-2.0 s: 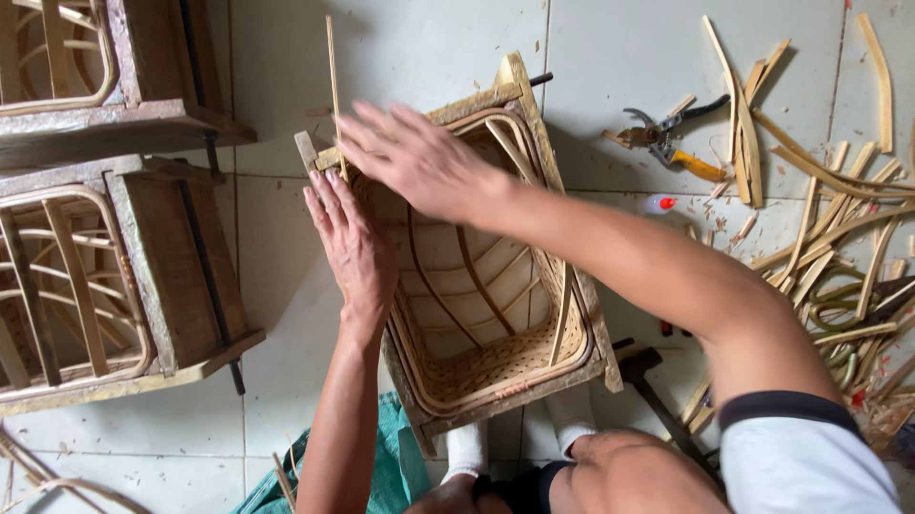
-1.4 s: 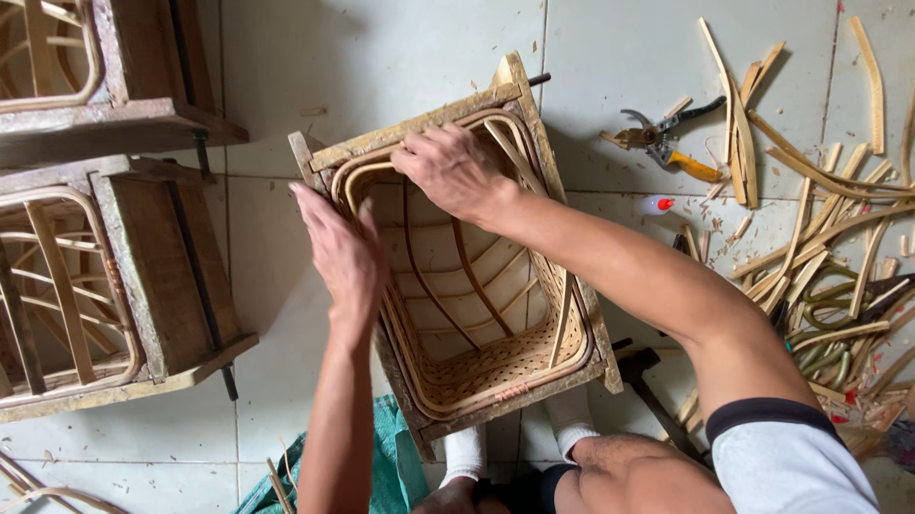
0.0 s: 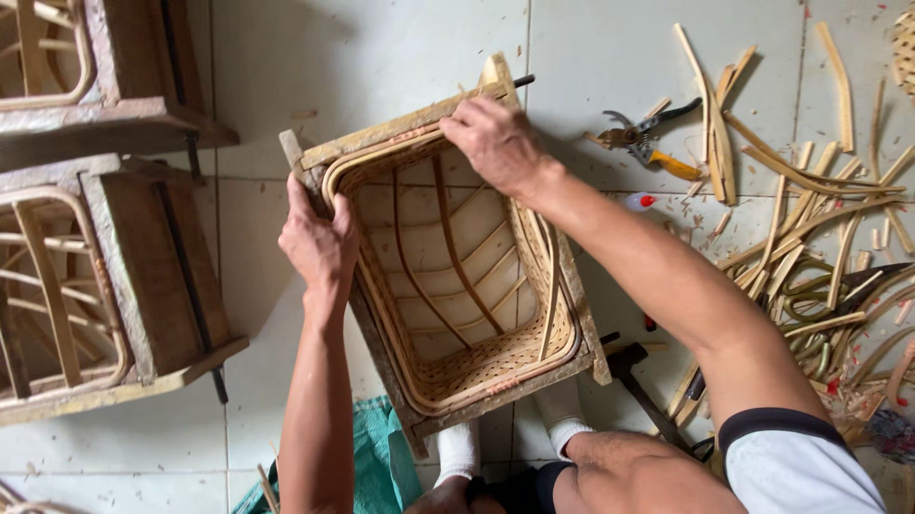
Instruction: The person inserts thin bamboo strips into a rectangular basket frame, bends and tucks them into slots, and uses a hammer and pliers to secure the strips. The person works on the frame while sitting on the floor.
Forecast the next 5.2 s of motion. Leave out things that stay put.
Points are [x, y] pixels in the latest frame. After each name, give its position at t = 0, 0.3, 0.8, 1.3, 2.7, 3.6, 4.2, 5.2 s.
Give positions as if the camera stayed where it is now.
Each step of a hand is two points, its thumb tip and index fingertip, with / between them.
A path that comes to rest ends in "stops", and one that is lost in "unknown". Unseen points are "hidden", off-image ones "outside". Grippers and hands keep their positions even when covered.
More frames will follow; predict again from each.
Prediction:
yellow-handled pruning shears: [639, 138] [639, 138] [639, 138] [649, 127] [445, 206] [443, 193] [673, 64] [667, 131]
bent bamboo rim strip: [393, 144] [404, 135] [427, 125] [446, 114] [430, 126] [418, 125] [438, 124] [453, 125]
left hand: [338, 198]/[294, 170] [346, 173]/[326, 138] [400, 145]/[415, 120] [408, 130]/[422, 124] [401, 151]/[415, 128] [396, 158]/[408, 129] [390, 149]/[422, 121] [434, 133]/[436, 121]
right hand: [449, 117]/[441, 117] [456, 113]/[456, 115] [457, 115]/[453, 109] [678, 129]/[668, 64] [443, 234]/[452, 225] [437, 217]/[449, 221] [653, 82]/[684, 58] [493, 151]/[501, 112]

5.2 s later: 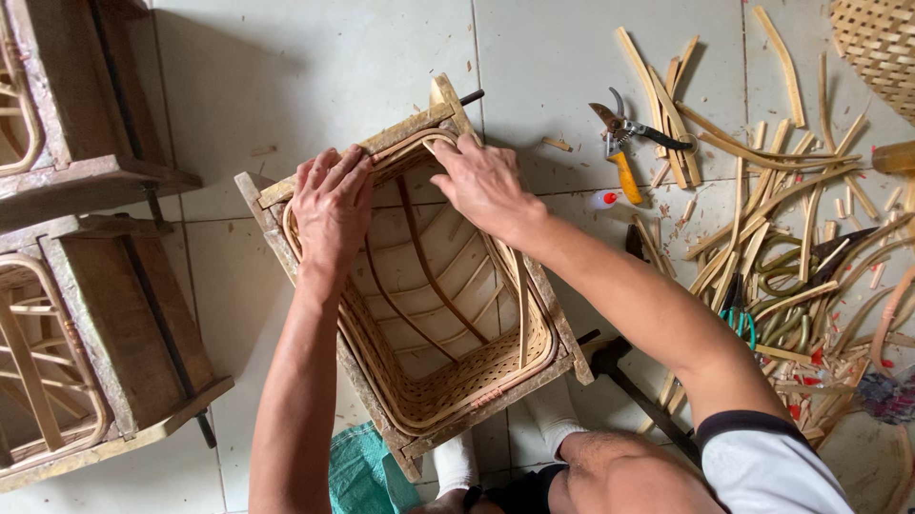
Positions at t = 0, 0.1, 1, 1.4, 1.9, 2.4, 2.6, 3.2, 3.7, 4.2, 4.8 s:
bent bamboo rim strip: [386, 156] [382, 156] [387, 148] [389, 134] [405, 143] [400, 144] [397, 145] [391, 153] [400, 139] [412, 151] [402, 172]
thin curved bamboo strip: [509, 243] [510, 243] [561, 226] stops
left hand: [368, 166]/[368, 154] [365, 168]/[365, 157] [363, 165]/[364, 146] [360, 166]/[372, 144] [366, 179]/[382, 161] [365, 177]/[380, 161] [383, 176]/[377, 160] [375, 176]/[374, 171] [379, 166]/[377, 159] [389, 172]/[389, 164] [383, 198]/[382, 197]
right hand: [430, 177]/[433, 137] [438, 175]/[438, 140] [412, 192]/[402, 192] [374, 127]/[377, 143] [393, 144]/[389, 149] [388, 145]/[389, 152] [382, 146]/[387, 153] [428, 166]/[441, 140] [445, 131]/[446, 114] [572, 337]/[576, 340] [442, 436]/[442, 422]

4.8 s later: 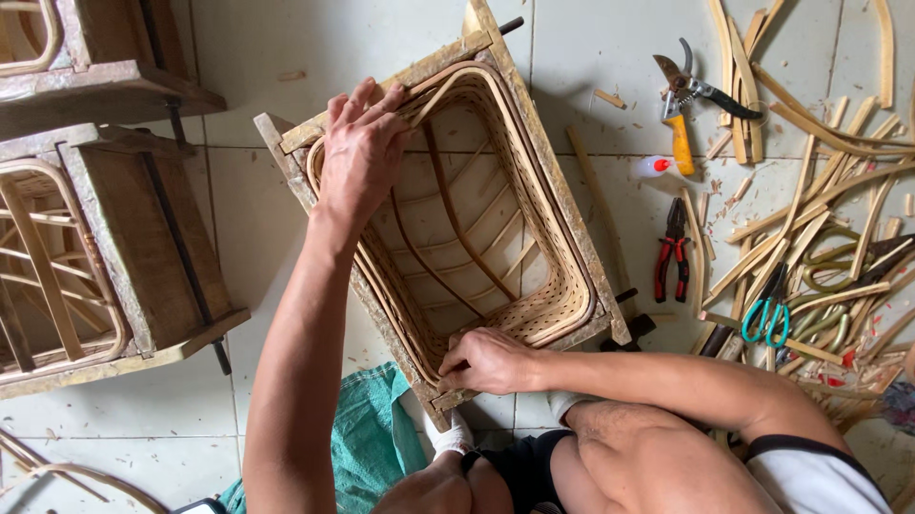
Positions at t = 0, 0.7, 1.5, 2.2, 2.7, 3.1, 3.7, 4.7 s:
dark hammer: [633, 333] [633, 333] [633, 333] [633, 333] [633, 333] [633, 333] [633, 333] [682, 378]
bent bamboo rim strip: [429, 103] [406, 118] [398, 100] [395, 105] [409, 92] [408, 93] [404, 104] [415, 118]
left hand: [405, 131]/[405, 130] [390, 150]/[384, 142] [374, 147]/[374, 126] [378, 140]/[369, 132] [386, 138]/[377, 127] [384, 138]/[375, 130] [383, 144]/[382, 128] [388, 152]/[387, 153]
right hand: [443, 387]/[445, 374] [441, 201]/[432, 200] [317, 190]/[329, 210] [399, 119]/[402, 135] [379, 104]/[412, 114] [380, 101]/[393, 106] [447, 110]/[479, 18] [645, 363]/[661, 353]

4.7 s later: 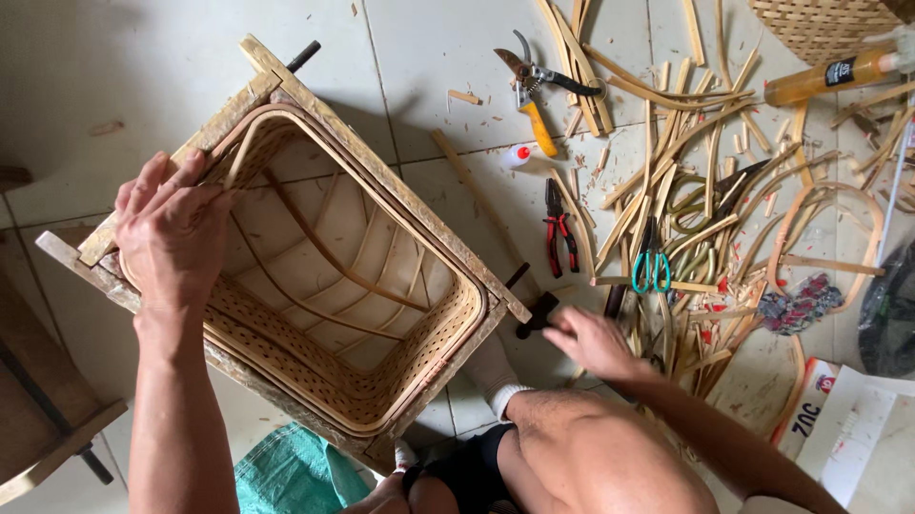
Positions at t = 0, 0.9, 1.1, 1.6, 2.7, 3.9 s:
dark hammer: [579, 343] [524, 399] [513, 408] [514, 400] [552, 318] [514, 337]
bent bamboo rim strip: [243, 150] [247, 156] [247, 155] [248, 156] [233, 157] [229, 165]
right hand: [548, 336]/[561, 323] [514, 416]/[492, 374] [486, 425]/[458, 396] [494, 406]/[465, 370] [527, 323]/[517, 289] [447, 352]/[443, 329]

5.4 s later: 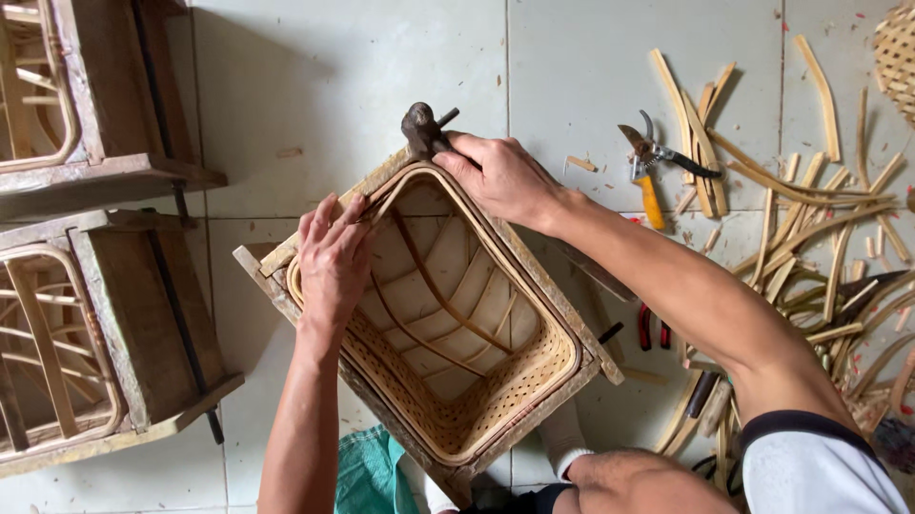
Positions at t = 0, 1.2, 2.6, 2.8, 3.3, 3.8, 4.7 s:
dark hammer: [508, 210] [558, 190] [564, 182] [565, 186] [572, 206] stops
right hand: [441, 160]/[439, 164] [514, 136]/[521, 129] [529, 157]/[538, 130] [530, 167]/[539, 139] [356, 373]/[383, 350] [343, 355]/[345, 349] [486, 244]/[451, 238]

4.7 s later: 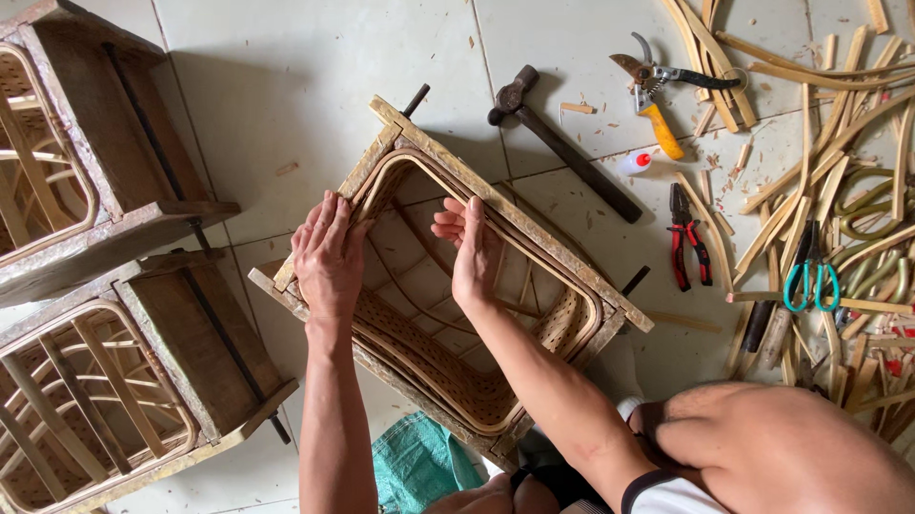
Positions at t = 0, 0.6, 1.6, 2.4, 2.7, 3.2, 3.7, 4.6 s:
bent bamboo rim strip: [376, 187] [373, 192] [343, 215] [388, 176] [393, 179] [393, 178] [399, 172] [390, 186]
long curved bamboo strip: [826, 80] [826, 80] [834, 76] [760, 192] [518, 225] [517, 231] [514, 239] [503, 235]
left hand: [359, 223]/[343, 200] [353, 229]/[341, 210] [330, 246]/[322, 234] [365, 225]/[359, 205] [372, 217]/[365, 197] [379, 212]/[368, 194] [376, 213]/[384, 173] [383, 234]/[338, 188]
right hand: [479, 203]/[446, 205] [429, 226]/[406, 232] [755, 52]/[759, 39] [761, 15]/outside [443, 182]/[421, 158] [437, 196]/[418, 173] [428, 214]/[408, 189] [490, 270]/[475, 230]

